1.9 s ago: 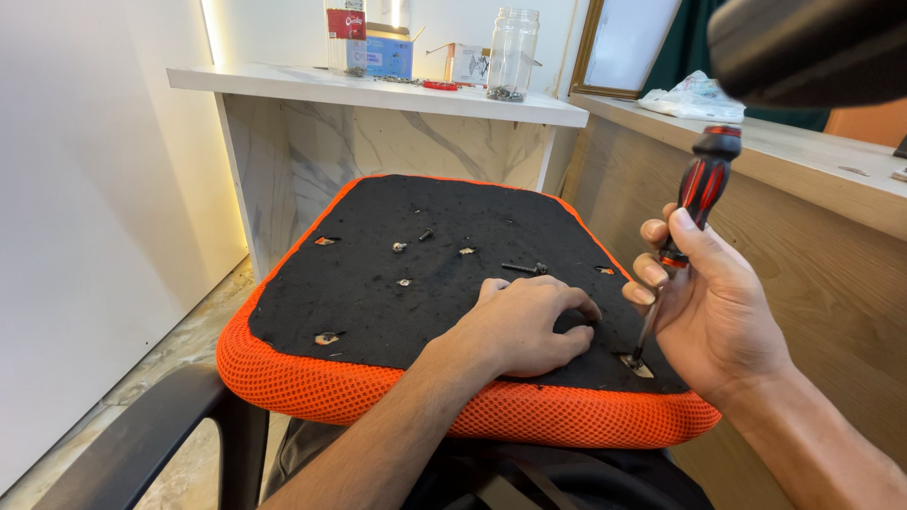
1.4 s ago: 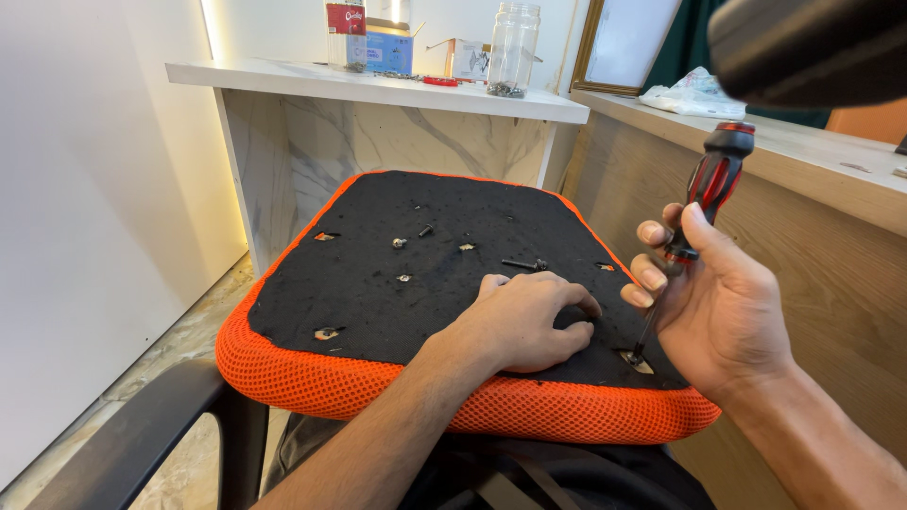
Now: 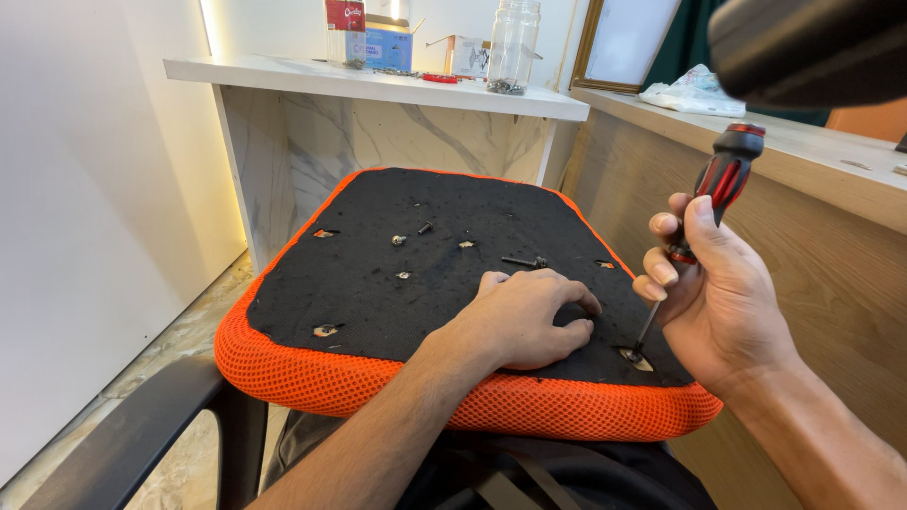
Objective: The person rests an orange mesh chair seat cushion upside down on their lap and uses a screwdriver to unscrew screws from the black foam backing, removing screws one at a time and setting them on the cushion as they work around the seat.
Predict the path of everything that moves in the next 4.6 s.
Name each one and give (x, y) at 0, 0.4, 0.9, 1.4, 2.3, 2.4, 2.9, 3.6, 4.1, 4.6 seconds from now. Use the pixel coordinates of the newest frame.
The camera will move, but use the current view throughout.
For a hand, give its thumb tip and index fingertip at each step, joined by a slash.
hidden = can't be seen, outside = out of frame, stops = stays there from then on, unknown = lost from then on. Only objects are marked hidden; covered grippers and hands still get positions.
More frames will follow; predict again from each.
red and black screwdriver: (697, 227) (674, 222) (678, 222) (676, 226) (685, 227) (693, 229) (666, 225) (690, 229) (682, 227) (683, 230)
right hand: (713, 201)/(677, 207) (713, 199)/(658, 200) (702, 198)/(661, 205) (696, 202)/(661, 208) (703, 200)/(668, 207) (703, 206)/(666, 218) (714, 204)/(640, 215) (734, 192)/(665, 204) (722, 198)/(659, 206) (712, 199)/(671, 211)

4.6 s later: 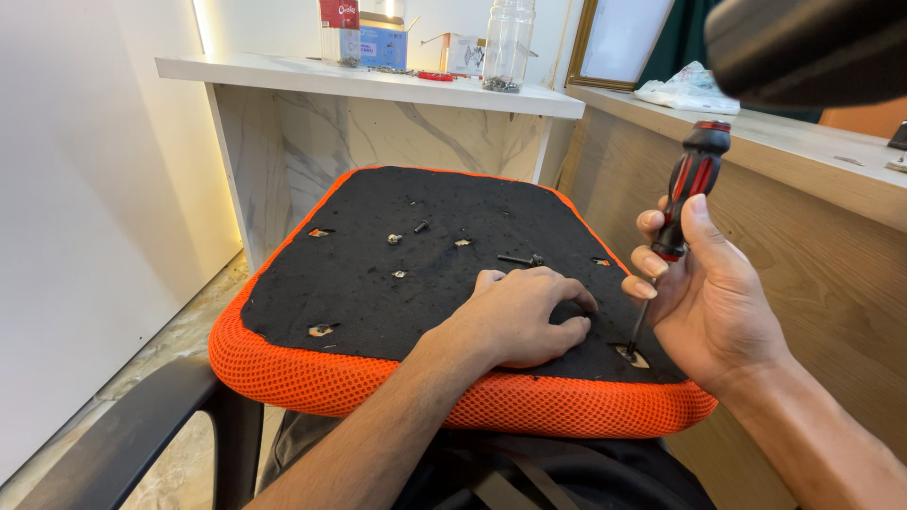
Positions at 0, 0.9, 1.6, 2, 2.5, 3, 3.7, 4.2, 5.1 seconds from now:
right hand: (708, 194)/(667, 207) (744, 193)/(651, 195) (688, 202)/(650, 210) (699, 202)/(655, 206) (726, 194)/(660, 200) (685, 206)/(668, 215) (721, 201)/(654, 203) (711, 199)/(652, 199) (734, 198)/(659, 199)

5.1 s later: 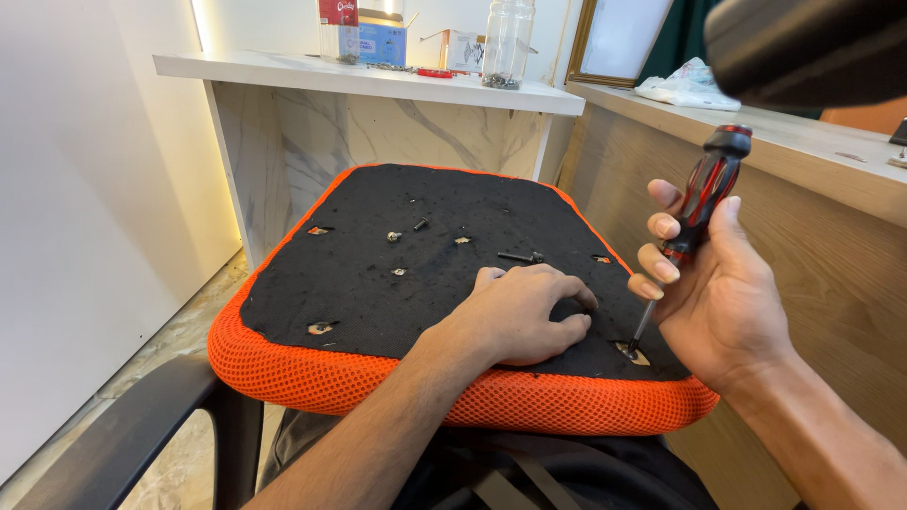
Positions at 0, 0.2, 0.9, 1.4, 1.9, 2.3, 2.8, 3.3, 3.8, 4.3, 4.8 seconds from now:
red and black screwdriver: (692, 227) (693, 222) (700, 226) (671, 222) (709, 227) (684, 222) (673, 220) (671, 221) (678, 221) (677, 223) (687, 225)
right hand: (734, 194)/(659, 195) (689, 198)/(671, 212) (689, 201)/(669, 215) (689, 203)/(657, 206) (678, 205)/(669, 221) (725, 191)/(655, 200) (706, 194)/(644, 197) (705, 196)/(638, 191) (729, 193)/(643, 196) (736, 195)/(644, 198) (757, 190)/(649, 196)

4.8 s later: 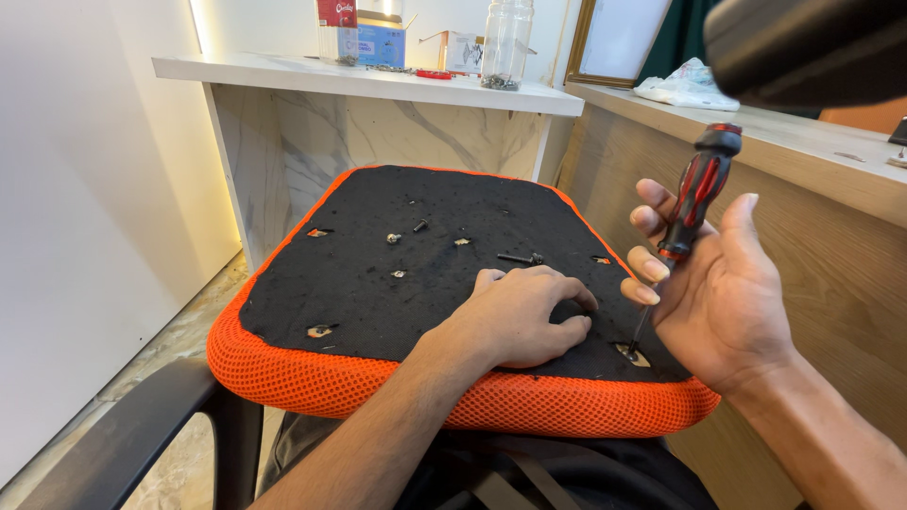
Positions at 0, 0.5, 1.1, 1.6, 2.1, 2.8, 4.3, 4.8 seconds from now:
red and black screwdriver: (685, 227) (683, 224) (685, 228) (726, 234) (688, 227) stops
right hand: (754, 192)/(647, 198) (750, 191)/(649, 207) (731, 199)/(650, 199) (732, 197)/(670, 205) (748, 192)/(662, 207) (723, 197)/(662, 209) (735, 195)/(655, 202) (735, 196)/(651, 200)

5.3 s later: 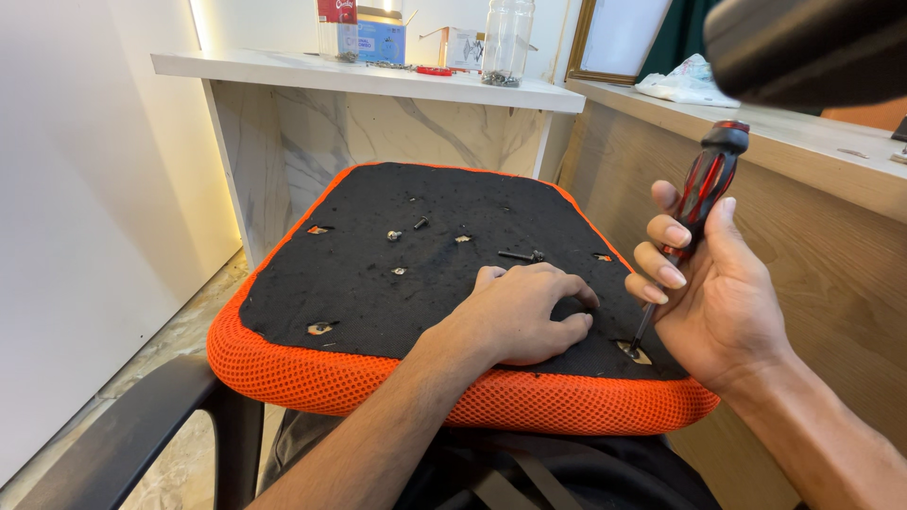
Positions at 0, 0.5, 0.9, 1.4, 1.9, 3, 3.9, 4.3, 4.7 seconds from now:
red and black screwdriver: (689, 225) (688, 223) (687, 222) (687, 220) (671, 218) (684, 219) (671, 221) (674, 220) (689, 222)
right hand: (733, 190)/(657, 193) (740, 189)/(660, 195) (717, 192)/(665, 197) (710, 193)/(664, 199) (701, 198)/(649, 200) (688, 199)/(663, 203) (704, 194)/(642, 197) (711, 196)/(643, 194) (690, 202)/(661, 202)

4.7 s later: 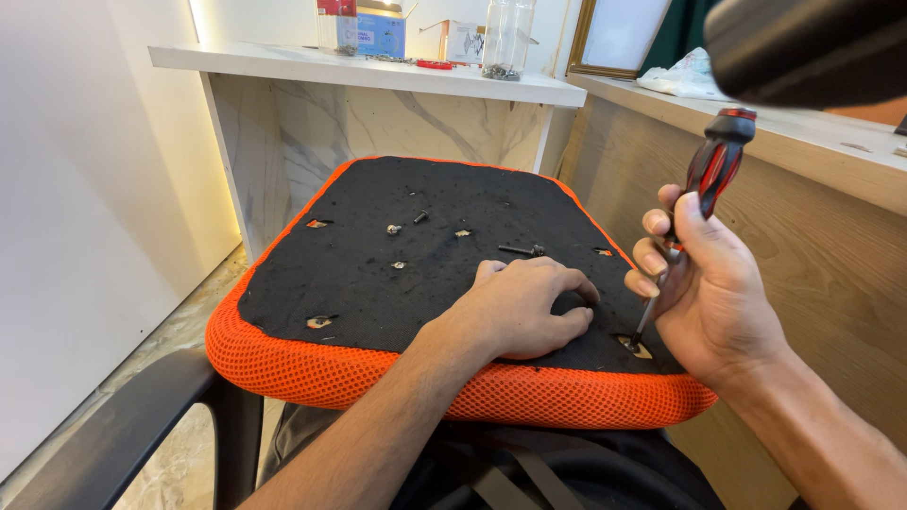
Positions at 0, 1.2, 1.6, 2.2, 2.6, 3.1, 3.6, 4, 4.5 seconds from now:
red and black screwdriver: (690, 215) (704, 222) (677, 211) (677, 212) (679, 213) (680, 214) (682, 217) (701, 220) (687, 238)
right hand: (691, 195)/(662, 196) (726, 189)/(664, 202) (712, 189)/(649, 193) (702, 192)/(664, 196) (715, 183)/(647, 191) (715, 186)/(654, 191) (720, 187)/(653, 193) (698, 194)/(669, 201) (712, 201)/(668, 212)

